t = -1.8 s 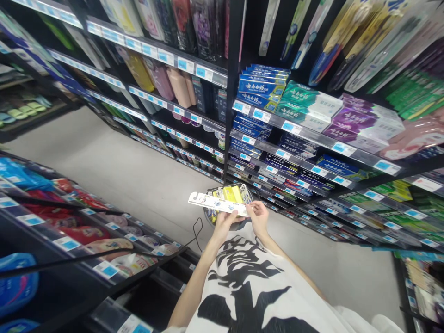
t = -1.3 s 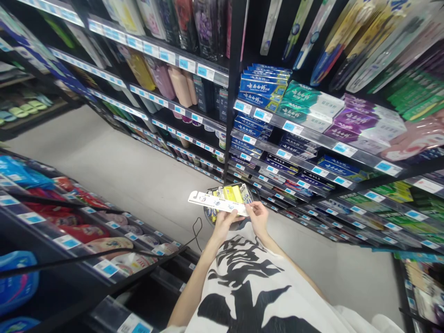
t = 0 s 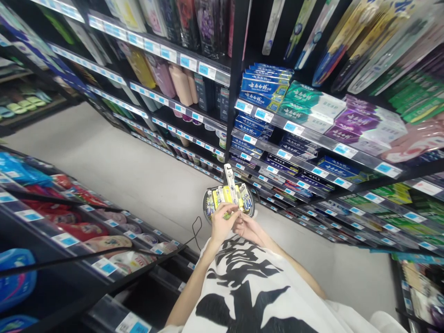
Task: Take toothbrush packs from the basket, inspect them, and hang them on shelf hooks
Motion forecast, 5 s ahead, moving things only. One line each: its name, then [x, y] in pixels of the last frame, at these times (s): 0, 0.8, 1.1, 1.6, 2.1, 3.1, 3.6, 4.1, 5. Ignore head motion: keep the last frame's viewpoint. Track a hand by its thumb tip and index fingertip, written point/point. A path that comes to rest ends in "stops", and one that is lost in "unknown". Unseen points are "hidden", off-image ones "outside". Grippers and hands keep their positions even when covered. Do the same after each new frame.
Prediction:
green and blue toothbrush pack: [232, 190] [234, 195] [255, 169] [308, 60] [309, 23] [305, 20] stops
left hand: [239, 211]/[238, 207] [238, 211]/[235, 209] [240, 211]/[241, 210] [245, 217]/[248, 217] [244, 219]/[248, 218] unknown
right hand: [239, 213]/[237, 216] [243, 212]/[238, 209] [257, 186]/[256, 180] [298, 94]/[302, 90] [299, 56]/[302, 55] [295, 42]/[296, 41] [290, 47]/[283, 53] [248, 194]/[247, 190] [249, 202]/[251, 201]

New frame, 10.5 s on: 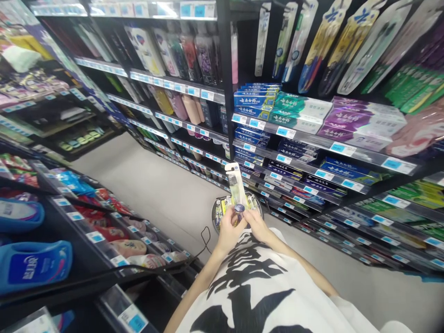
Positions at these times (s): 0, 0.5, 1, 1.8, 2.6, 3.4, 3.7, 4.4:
green and blue toothbrush pack: [237, 191] [236, 197] [225, 209] [230, 214] [242, 198] [283, 77] [274, 56] [268, 47]
left hand: [247, 215]/[242, 209] [236, 215]/[227, 192] [211, 207]/[205, 190] [210, 208]/[209, 193] [237, 211]/[235, 198] [247, 232]/[255, 232] [241, 229]/[249, 227] [234, 223]/[241, 221]
right hand: [243, 210]/[234, 223] [242, 214]/[235, 217] [240, 234]/[243, 244] [249, 223]/[247, 227] [256, 204]/[254, 214] [279, 100]/[280, 95] [270, 78]/[273, 72] [264, 64]/[267, 63]

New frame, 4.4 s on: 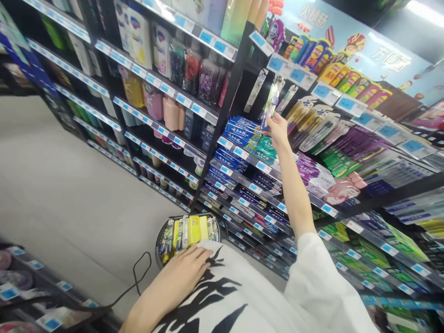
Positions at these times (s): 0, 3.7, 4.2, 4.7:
right hand: [265, 114]/[265, 113] [262, 118]/[270, 111] [265, 110]/[266, 107] [256, 110]/[258, 109]

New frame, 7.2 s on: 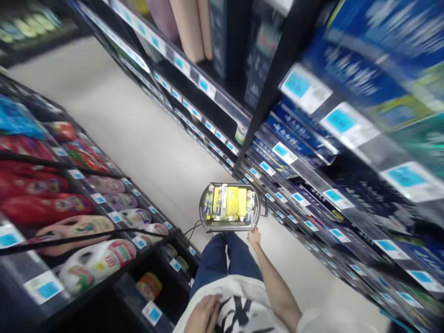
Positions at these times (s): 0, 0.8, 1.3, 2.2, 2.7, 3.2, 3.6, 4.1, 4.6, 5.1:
green and blue toothbrush pack: [255, 216] [182, 313] outside outside outside outside outside outside outside outside
right hand: [250, 230]/[250, 230] outside/[217, 325] outside outside outside outside outside outside outside outside

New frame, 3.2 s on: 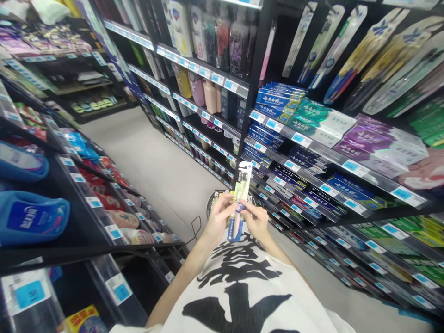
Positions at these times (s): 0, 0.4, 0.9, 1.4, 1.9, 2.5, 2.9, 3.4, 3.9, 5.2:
green and blue toothbrush pack: [239, 202] [236, 205] [234, 202] [235, 201] [237, 193] [246, 199] [246, 199] [248, 199] [244, 204] [253, 198]
left hand: [237, 203]/[235, 200] [236, 202]/[233, 201] [233, 197]/[232, 198] [240, 204]/[234, 196] [240, 207]/[234, 196] [243, 211]/[245, 202] [241, 210]/[244, 204] [243, 211]/[244, 204] [243, 206]/[238, 200] [232, 199]/[228, 196]
right hand: [242, 211]/[237, 201] [242, 209]/[235, 203] [240, 206]/[236, 200] [241, 205]/[243, 200] [242, 203]/[243, 198] [256, 196]/[256, 194] [257, 196]/[256, 198] [257, 196]/[258, 197] [248, 200]/[247, 205] [260, 195]/[263, 196]

